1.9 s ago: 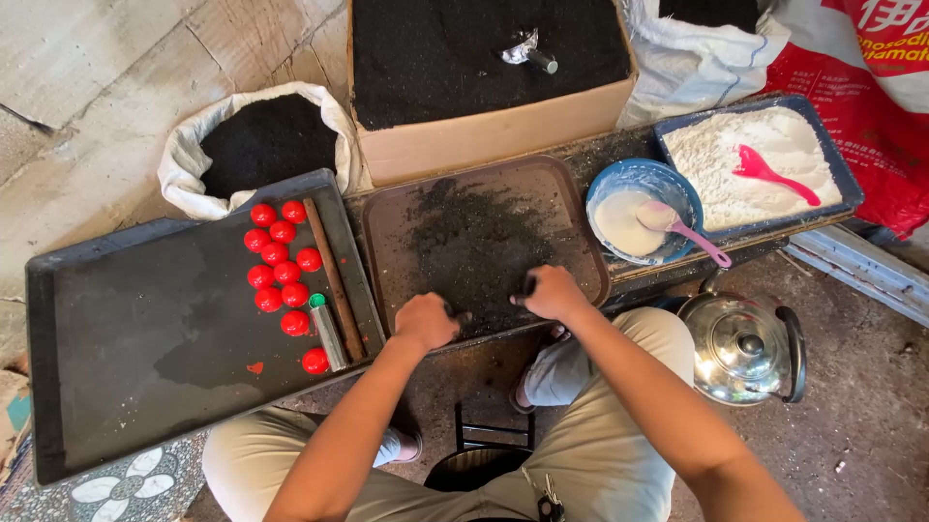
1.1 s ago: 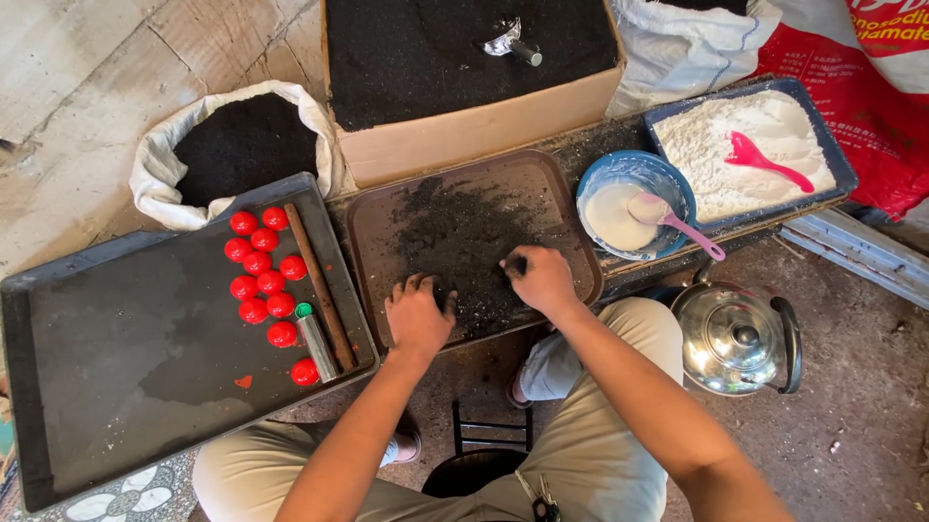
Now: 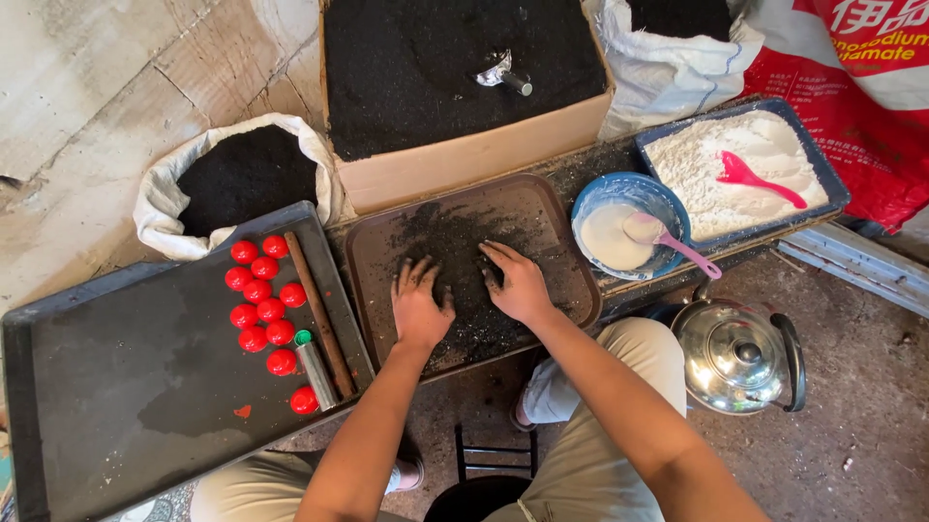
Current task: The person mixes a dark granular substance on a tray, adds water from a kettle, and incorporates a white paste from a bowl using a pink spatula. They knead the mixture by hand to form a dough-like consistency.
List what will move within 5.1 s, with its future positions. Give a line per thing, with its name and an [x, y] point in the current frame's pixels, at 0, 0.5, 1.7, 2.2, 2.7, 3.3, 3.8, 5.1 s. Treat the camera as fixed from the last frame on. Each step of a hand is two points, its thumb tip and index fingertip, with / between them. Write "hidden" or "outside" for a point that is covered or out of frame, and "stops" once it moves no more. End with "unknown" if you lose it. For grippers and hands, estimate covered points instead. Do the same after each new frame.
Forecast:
steel kettle with black handle: [734, 357] [734, 357] [734, 357] [734, 357] [727, 349] [805, 381] [804, 322] [621, 296]
left hand: [447, 292]/[438, 268] [448, 285]/[429, 265] [514, 295]/[500, 288] [678, 319]/[658, 305] [701, 316]/[688, 310] [685, 288]/[679, 281] [621, 244]/[616, 239] [478, 305]/[466, 286]
right hand: [486, 273]/[477, 246] [486, 261]/[482, 253] [522, 292]/[528, 275] [743, 329]/[768, 311] [751, 341]/[762, 348] [847, 353]/[865, 371] [860, 267]/[881, 280] [640, 256]/[656, 244]

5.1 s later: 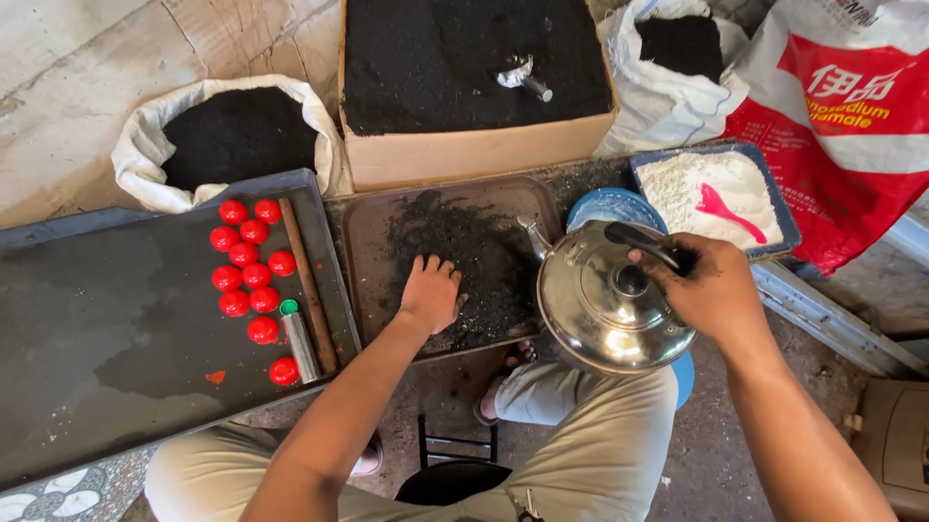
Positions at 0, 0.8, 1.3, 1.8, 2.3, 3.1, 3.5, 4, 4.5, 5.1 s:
steel kettle with black handle: [614, 299] [590, 308] [593, 308] [594, 309] [589, 311] [587, 315] [587, 314] [582, 312] [586, 313] [570, 304]
left hand: [466, 296]/[454, 277] [476, 298]/[457, 274] [485, 307]/[466, 283] [454, 298]/[442, 272] stops
right hand: [636, 264]/[650, 255] [608, 263]/[622, 255] [607, 266]/[623, 259] [587, 269]/[603, 264] [572, 259]/[588, 248] [566, 258]/[570, 236] [560, 244]/[566, 222] [556, 244]/[565, 219] [553, 252]/[559, 225] [536, 240]/[544, 220]

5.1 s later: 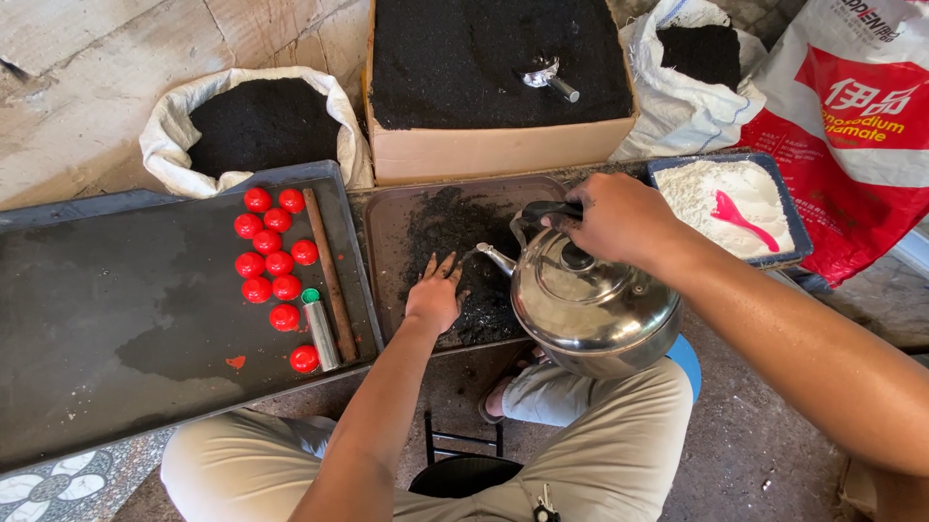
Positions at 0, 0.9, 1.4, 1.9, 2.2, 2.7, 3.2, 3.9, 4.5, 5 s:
steel kettle with black handle: [595, 296] [630, 296] [643, 320] [633, 315] [632, 316] [623, 310] [628, 320] [635, 302] [807, 304] outside
left hand: [465, 292]/[458, 269] [465, 297]/[449, 259] [465, 295]/[454, 252] [463, 296]/[448, 260] [463, 296]/[449, 260] [463, 296]/[449, 260] [462, 295]/[451, 258] [460, 295]/[445, 252] [459, 294]/[441, 256] [452, 293]/[434, 253]
right hand: [565, 232]/[572, 214] [646, 248]/[653, 235] [629, 255]/[634, 243] [608, 251]/[613, 235] [603, 247]/[610, 236] [598, 238]/[604, 221] [601, 251]/[603, 237] [665, 256]/[669, 236] [887, 237]/[896, 281] outside

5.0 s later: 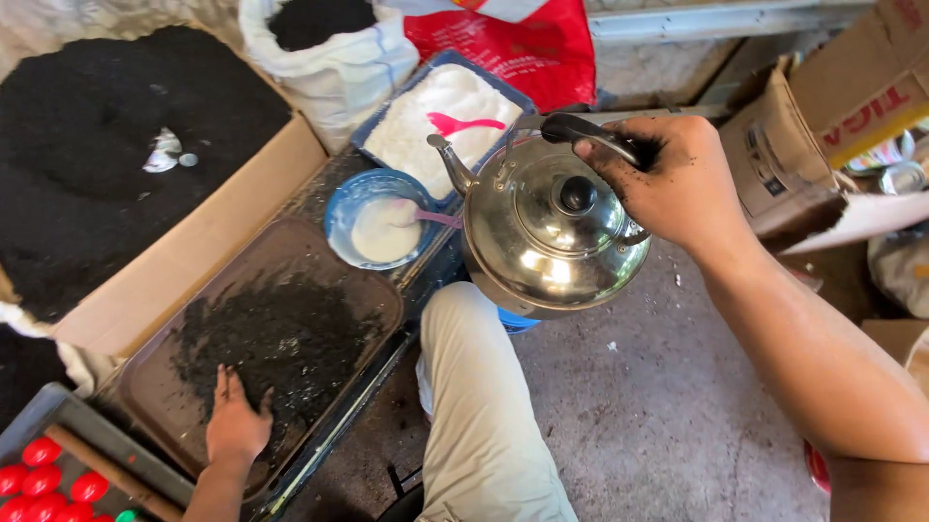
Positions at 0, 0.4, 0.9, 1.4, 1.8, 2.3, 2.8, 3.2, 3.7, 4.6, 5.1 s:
steel kettle with black handle: [556, 223] [584, 239] [539, 261] [529, 266] [523, 270] [519, 271] [523, 271] stops
left hand: [271, 393]/[230, 373] [270, 392]/[230, 374] [272, 393]/[230, 373] [271, 395]/[230, 373] [271, 398]/[230, 375] [272, 399]/[230, 375] [273, 399]/[232, 375] [273, 400]/[234, 377] [276, 403]/[233, 379] [310, 270]/[299, 276] [331, 233]/[327, 247]
right hand: [581, 146]/[593, 158] [594, 190]/[607, 199] [552, 227]/[558, 227] [540, 240]/[547, 240] [531, 246]/[539, 243] [533, 241]/[544, 250] [550, 228]/[569, 221] [492, 160]/[495, 149] [480, 129]/[486, 116] [426, 212]/[443, 202] [427, 210]/[441, 201]

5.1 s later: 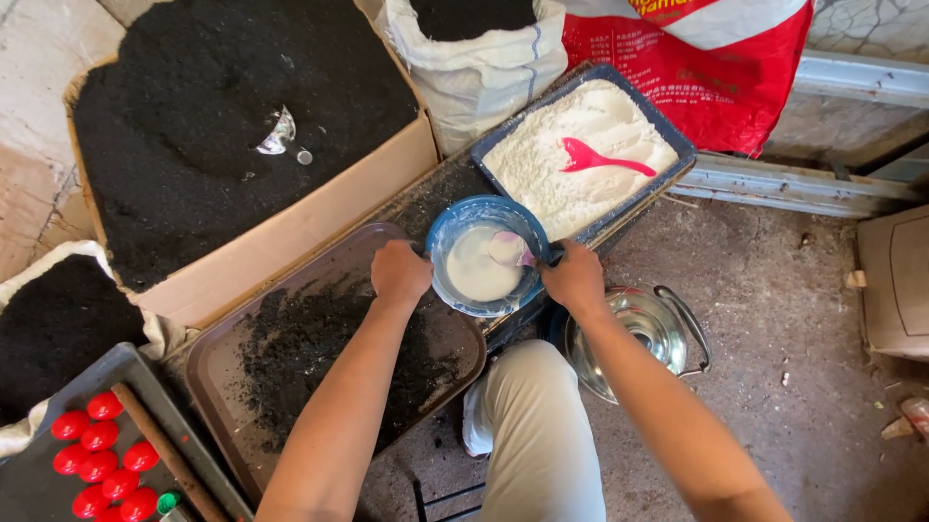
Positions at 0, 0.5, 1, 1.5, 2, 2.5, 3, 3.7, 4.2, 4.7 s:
blue plastic bowl: [486, 255] [468, 243] [325, 368] [235, 423] [232, 399] [250, 367] [230, 368] [242, 378] [258, 368] [267, 382]
light pink plastic spatula: [527, 258] [511, 241] [387, 330] [304, 363] [296, 347] [312, 345] [261, 349] [299, 317] [315, 319] [324, 338]
left hand: [424, 256]/[415, 269] [397, 248]/[391, 247] [265, 373]/[274, 371] [153, 415]/[171, 423] [142, 404]/[161, 390] [174, 393]/[195, 379] [156, 378]/[190, 397] [185, 401]/[159, 369] [212, 395]/[184, 365] [214, 400]/[194, 368]
right hand: [538, 260]/[553, 251] [527, 245]/[540, 232] [388, 340]/[411, 312] [320, 388]/[341, 366] [300, 372]/[318, 351] [333, 364]/[324, 347] [292, 383]/[260, 363] [335, 342]/[303, 319] [356, 341]/[330, 322] [360, 354]/[325, 336]

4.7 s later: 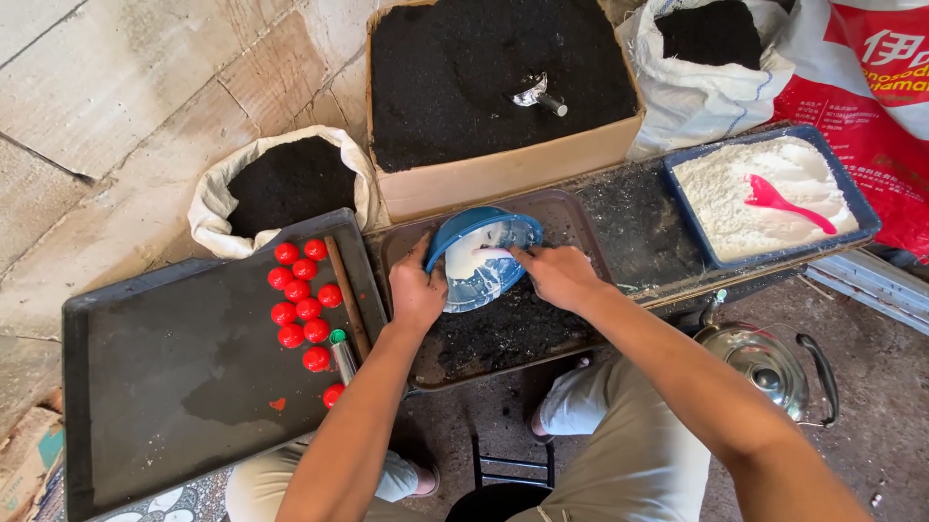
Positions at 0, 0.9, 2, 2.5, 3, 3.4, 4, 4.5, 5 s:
blue plastic bowl: [482, 258] [493, 265] [482, 229] [483, 224] [484, 239] [487, 240] [496, 258] [502, 261] [496, 242]
light pink plastic spatula: [507, 254] [497, 275] [490, 225] [488, 214] [481, 268] [479, 249] [485, 284] [492, 281] [488, 260]
left hand: [435, 258]/[429, 229] [445, 255]/[444, 229] [432, 227]/[427, 197] [432, 225]/[423, 202] [434, 243]/[424, 220] [434, 244]/[425, 214] [445, 270]/[443, 231] [446, 273]/[454, 229] [443, 257]/[447, 212]
right hand: [540, 273]/[513, 251] [512, 286]/[498, 269] [516, 246]/[476, 214] [490, 233]/[483, 203] [492, 285]/[476, 261] [481, 258]/[463, 235] [491, 296]/[480, 286] [499, 293]/[493, 286] [494, 259]/[486, 249]

